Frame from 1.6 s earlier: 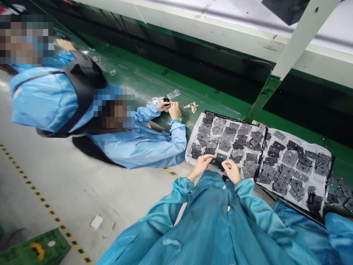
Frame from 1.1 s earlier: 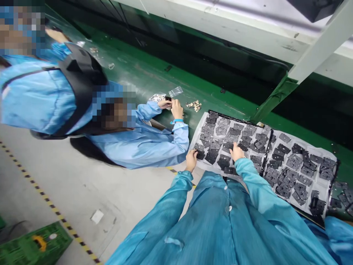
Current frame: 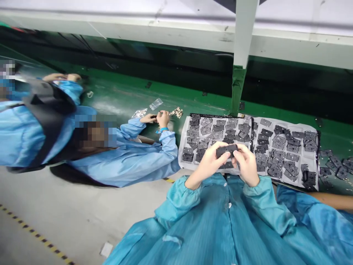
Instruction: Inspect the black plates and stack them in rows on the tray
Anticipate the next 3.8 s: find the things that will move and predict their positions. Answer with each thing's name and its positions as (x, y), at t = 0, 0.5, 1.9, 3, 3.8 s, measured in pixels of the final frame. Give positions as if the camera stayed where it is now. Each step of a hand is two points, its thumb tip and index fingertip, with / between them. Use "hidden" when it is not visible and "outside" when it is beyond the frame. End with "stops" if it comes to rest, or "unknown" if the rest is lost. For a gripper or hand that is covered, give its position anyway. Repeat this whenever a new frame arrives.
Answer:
black plate: (226, 151) (229, 154) (187, 156) (184, 154) hidden
black plate: hidden hidden (216, 145) (212, 159) (187, 155)
left hand: (230, 153)/(227, 148) (232, 155)/(229, 152) (185, 155)/(188, 152) (207, 155)/(210, 155) (186, 153)/(187, 152)
right hand: (235, 151)/(232, 146) (238, 148)/(235, 152) (217, 149)/(219, 146) (216, 155)/(214, 153) unknown

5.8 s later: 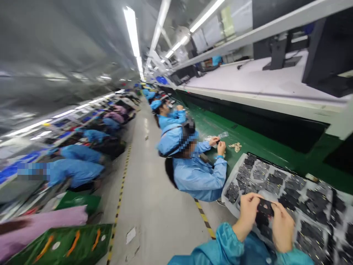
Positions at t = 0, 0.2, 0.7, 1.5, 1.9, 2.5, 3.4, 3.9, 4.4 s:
black plate: (265, 208) (256, 206) (247, 196) (239, 188) hidden hidden hidden hidden hidden
black plate: hidden hidden hidden (257, 182) (281, 194) (319, 237) (314, 247) (254, 214) (234, 192)
left hand: (257, 202)/(263, 202) (251, 201)/(255, 200) (244, 193)/(245, 193) (243, 189)/(244, 184) (276, 194)/(277, 196) (314, 230)/(317, 224) (303, 229)/(315, 238) (249, 206)/(254, 208) (235, 189)/(236, 189)

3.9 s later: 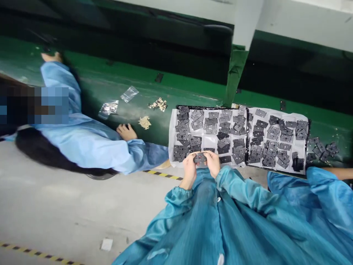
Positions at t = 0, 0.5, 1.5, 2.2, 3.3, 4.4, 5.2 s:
black plate: (200, 158) (181, 149) hidden hidden hidden hidden hidden
black plate: hidden hidden (271, 171) (269, 175) (254, 158) hidden hidden
left hand: (194, 155)/(199, 154) (181, 147)/(181, 146) (270, 167)/(270, 161) (264, 168)/(267, 168) (204, 161)/(205, 163) (200, 158)/(202, 157) (199, 166)/(199, 166)

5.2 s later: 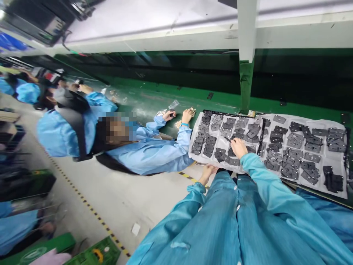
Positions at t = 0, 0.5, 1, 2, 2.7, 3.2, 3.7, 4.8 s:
black plate: hidden hidden hidden hidden (256, 130) (259, 127) (248, 135) (236, 144)
left hand: (215, 165)/(214, 165) (214, 156)/(216, 153) (222, 148)/(223, 143) (220, 146)/(223, 146) (223, 146)/(227, 142) (221, 146)/(224, 140) (225, 144)/(225, 137) (221, 137)/(222, 136)
right hand: (232, 144)/(231, 142) (236, 143)/(237, 139) (229, 139)/(228, 139) (228, 143)/(228, 137) (254, 134)/(256, 131) (256, 132)/(260, 131) (247, 130)/(248, 134) (239, 146)/(239, 143)

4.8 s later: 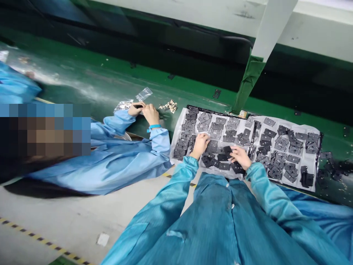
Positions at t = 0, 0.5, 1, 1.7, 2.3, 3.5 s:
black plate: (228, 150) (213, 151) (212, 152) hidden hidden hidden
left hand: (210, 141)/(211, 139) (211, 153)/(210, 151) (206, 154)/(208, 153) (195, 161)/(194, 153) (209, 160)/(211, 155) unknown
right hand: (230, 153)/(231, 149) (216, 154)/(214, 156) (222, 153)/(222, 151) (238, 133)/(237, 132) (245, 136)/(247, 139) (244, 132)/(246, 124)

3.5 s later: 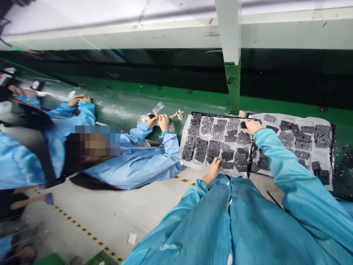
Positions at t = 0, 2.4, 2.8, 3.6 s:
right hand: (244, 130)/(246, 123) (194, 137)/(191, 133) (198, 139)/(197, 135) (196, 139)/(191, 136)

